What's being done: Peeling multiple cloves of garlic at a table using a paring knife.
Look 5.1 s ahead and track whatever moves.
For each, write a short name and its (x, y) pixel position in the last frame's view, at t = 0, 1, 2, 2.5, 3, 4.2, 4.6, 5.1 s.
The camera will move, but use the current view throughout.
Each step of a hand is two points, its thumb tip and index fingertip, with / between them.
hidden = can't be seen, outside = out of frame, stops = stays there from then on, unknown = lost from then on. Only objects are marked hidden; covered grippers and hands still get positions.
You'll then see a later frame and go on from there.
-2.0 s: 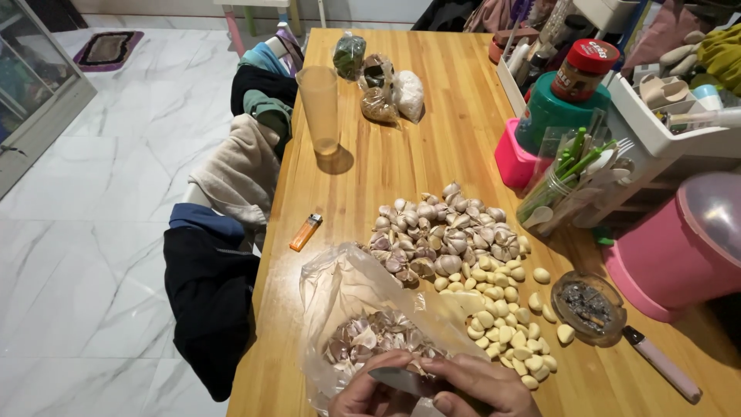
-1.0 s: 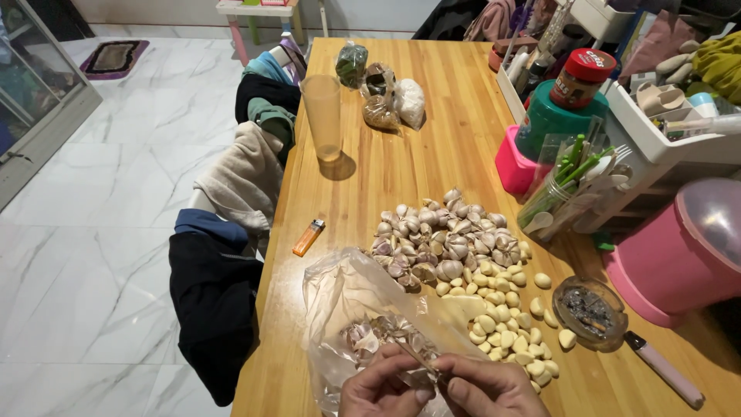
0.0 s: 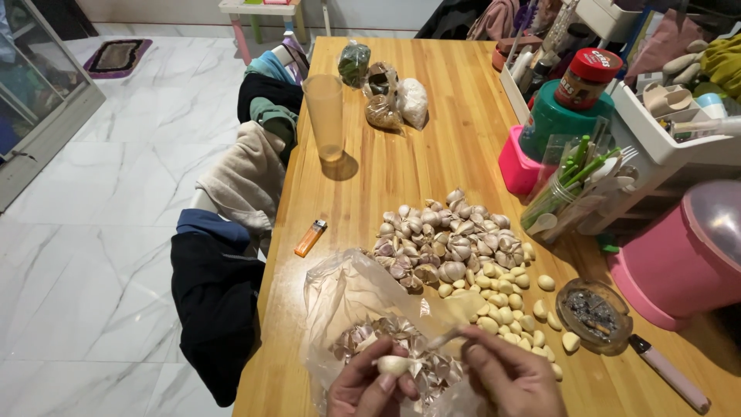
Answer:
paring knife with yellow-green handle: (449, 337) (455, 343) (426, 383) (422, 366) (418, 378) (457, 382) (468, 352) (521, 312)
garlic clove: (393, 365) (401, 362) (406, 365) (408, 371) (412, 376) hidden (455, 378) hidden
left hand: (390, 379)/(385, 346) (394, 378)/(375, 345) (392, 388)/(381, 352) (401, 387)/(388, 354) (417, 393)/(399, 363) (428, 386)/(422, 372) (430, 402)/(428, 386) (424, 363)/(414, 347)
right hand: (473, 353)/(463, 332) (453, 378)/(451, 355) (446, 399)/(439, 369) (449, 389)/(434, 356) (444, 396)/(429, 370) (437, 388)/(424, 361) (454, 385)/(444, 372) (518, 331)/(523, 315)

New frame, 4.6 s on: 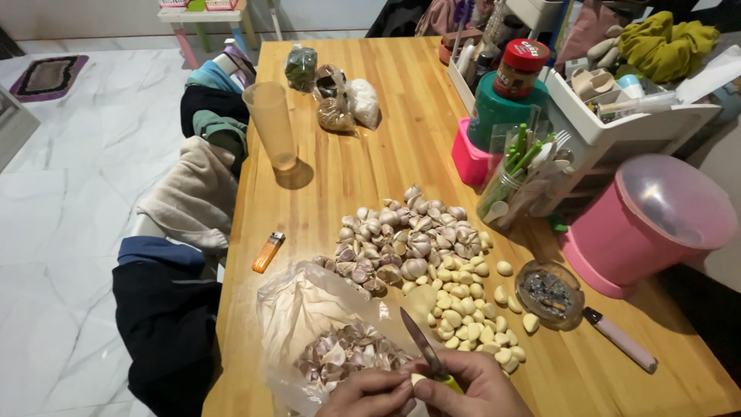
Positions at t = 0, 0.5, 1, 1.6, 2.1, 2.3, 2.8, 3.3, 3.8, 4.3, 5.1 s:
paring knife with yellow-green handle: (428, 353) (478, 306) (475, 236) (471, 228) (429, 333) (418, 360) (386, 393) (384, 395) (378, 395) (383, 378) (392, 357)
garlic clove: hidden hidden hidden (453, 241) (386, 366) (375, 370) (386, 372) (384, 376) (381, 378) (391, 379) (376, 382)
left hand: (396, 408)/(392, 392) (386, 371)/(375, 355) (395, 381)/(382, 381) (383, 377)/(365, 350) (388, 382)/(376, 358) (375, 382)/(364, 350) (379, 399)/(374, 362) (380, 395)/(376, 363) (381, 396)/(372, 367) (387, 404)/(380, 369) (375, 390)/(367, 363)
right hand: (417, 389)/(408, 376) (477, 325)/(480, 308) (467, 248)/(479, 234) (455, 250)/(447, 245) (402, 363)/(396, 352) (428, 365)/(410, 341) (420, 405)/(401, 367) (414, 409)/(395, 372) (402, 410)/(389, 373) (410, 396)/(400, 371) (421, 375)/(406, 361)

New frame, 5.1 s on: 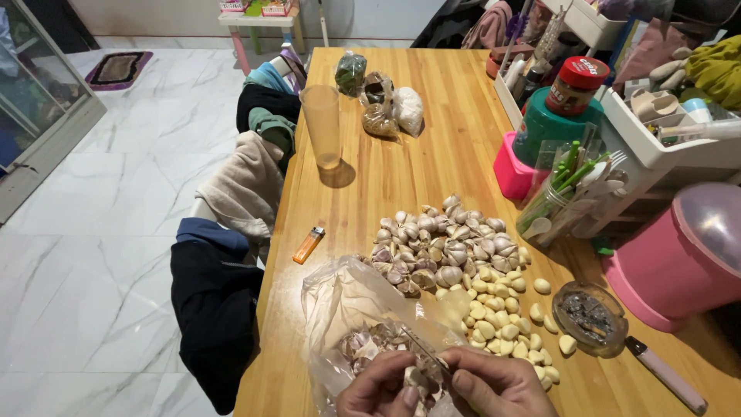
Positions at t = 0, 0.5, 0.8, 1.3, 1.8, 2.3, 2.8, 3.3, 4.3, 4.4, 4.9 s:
paring knife with yellow-green handle: (431, 356) (410, 350) (420, 343) (443, 345) (419, 377) (413, 374) (426, 365) (414, 360) (415, 394) stops
left hand: (411, 386)/(405, 358) (395, 383)/(397, 357) (401, 384)/(401, 365) (414, 394)/(401, 363) (419, 398)/(407, 368) (411, 395)/(403, 368) (416, 397)/(405, 365) (401, 386)/(393, 360) (404, 395)/(401, 366) stops
right hand: (459, 376)/(443, 361) (438, 373)/(426, 347) (440, 366)/(436, 345) (450, 376)/(451, 358) (445, 397)/(438, 367) (441, 395)/(429, 364) (454, 386)/(440, 365) (439, 377)/(427, 355) (449, 406)/(441, 377) (448, 409)/(438, 379) (445, 406)/(432, 373)

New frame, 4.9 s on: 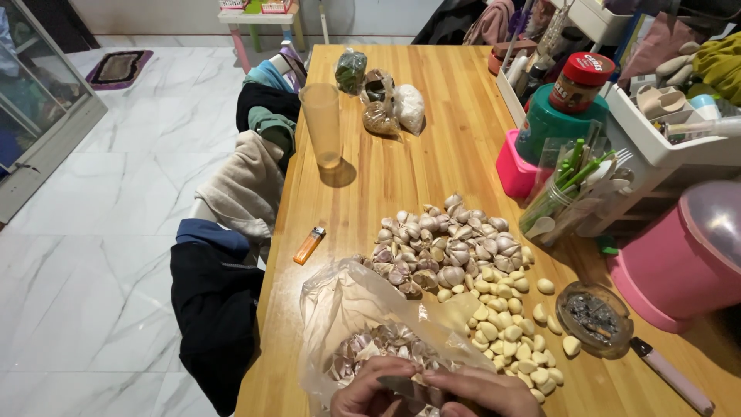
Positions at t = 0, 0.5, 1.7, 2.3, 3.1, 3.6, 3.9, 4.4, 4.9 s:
paring knife with yellow-green handle: (419, 392) (416, 380) (414, 397) (416, 378) (424, 394) (419, 384) (435, 373) (424, 381) (454, 370)
garlic clove: (417, 378) (408, 389) (405, 378) (412, 392) (404, 377) (411, 390) (410, 377) (420, 374) (431, 379)
left hand: (410, 398)/(409, 373) (421, 405)/(407, 375) (395, 406)/(398, 358) (410, 395)/(407, 357) (394, 407)/(397, 359) (398, 391)/(400, 357) (404, 389)/(404, 348) (416, 395)/(407, 377) (424, 394)/(422, 383)
right hand: (446, 408)/(433, 374) (446, 404)/(433, 377) (447, 413)/(437, 378) (440, 401)/(439, 374) (445, 414)/(441, 381) (442, 399)/(439, 366) (452, 389)/(440, 357) (456, 403)/(445, 372) (444, 401)/(437, 364)

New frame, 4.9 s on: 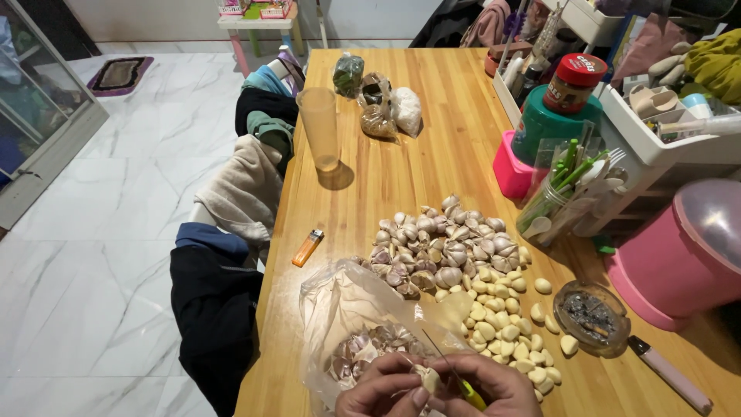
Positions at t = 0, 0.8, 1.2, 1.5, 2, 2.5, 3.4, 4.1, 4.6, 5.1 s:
paring knife with yellow-green handle: (452, 370) (440, 372) (441, 378) (441, 379) (445, 384) (447, 388) (454, 373) (455, 364) (464, 336) (474, 331)
garlic clove: (428, 379) (424, 377) (427, 385) (427, 389) (425, 388) (424, 388) (430, 376) (432, 378) (438, 369) (453, 350)
left hand: (422, 394)/(419, 383) (414, 385)/(408, 366) (417, 388)/(411, 368) (416, 385)/(412, 370) (415, 386)/(408, 374) (412, 386)/(406, 371) (418, 387)/(414, 361) (413, 382)/(411, 357) (411, 382)/(409, 355) (406, 379)/(405, 355)
right hand: (441, 401)/(434, 364) (446, 401)/(434, 369) (449, 401)/(437, 373) (442, 400)/(435, 372) (433, 397)/(428, 370) (471, 411)/(428, 367) (440, 390)/(432, 366) (445, 380)/(436, 368) (450, 368)/(441, 357) (466, 344)/(446, 346)

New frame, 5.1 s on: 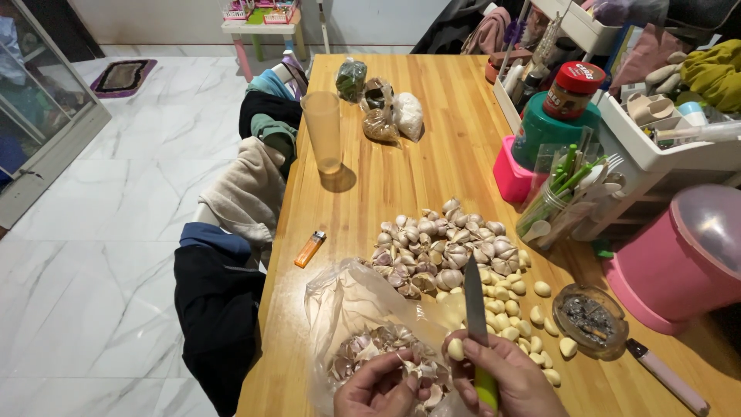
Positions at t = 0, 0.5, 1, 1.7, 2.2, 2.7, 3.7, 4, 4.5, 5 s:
paring knife with yellow-green handle: (477, 330) (497, 292) (446, 372) (420, 388) (421, 386) (421, 391) (422, 392) (439, 386) (439, 372) (445, 347)
garlic clove: (456, 349) (460, 313) (464, 282) stops
garlic clove: (410, 370) (412, 360) (407, 367) (417, 372) (419, 370) (417, 373) (426, 379) (425, 386) (427, 379) (414, 381)
left hand: (409, 378)/(408, 354) (402, 371)/(404, 345) (403, 367)/(404, 354) (402, 378)/(400, 371) (407, 386)/(402, 370) (404, 388)/(401, 372) (407, 405)/(412, 378) (415, 391)/(415, 372) (425, 396)/(417, 355) (413, 390)/(403, 357)
right hand: (469, 344)/(449, 345) (497, 311)/(501, 297) (465, 396)/(452, 361) (447, 408)/(434, 368) (452, 407)/(436, 367) (450, 410)/(433, 371) (450, 410)/(438, 381) (467, 392)/(447, 374) (463, 386)/(441, 368) (464, 364)/(454, 345)

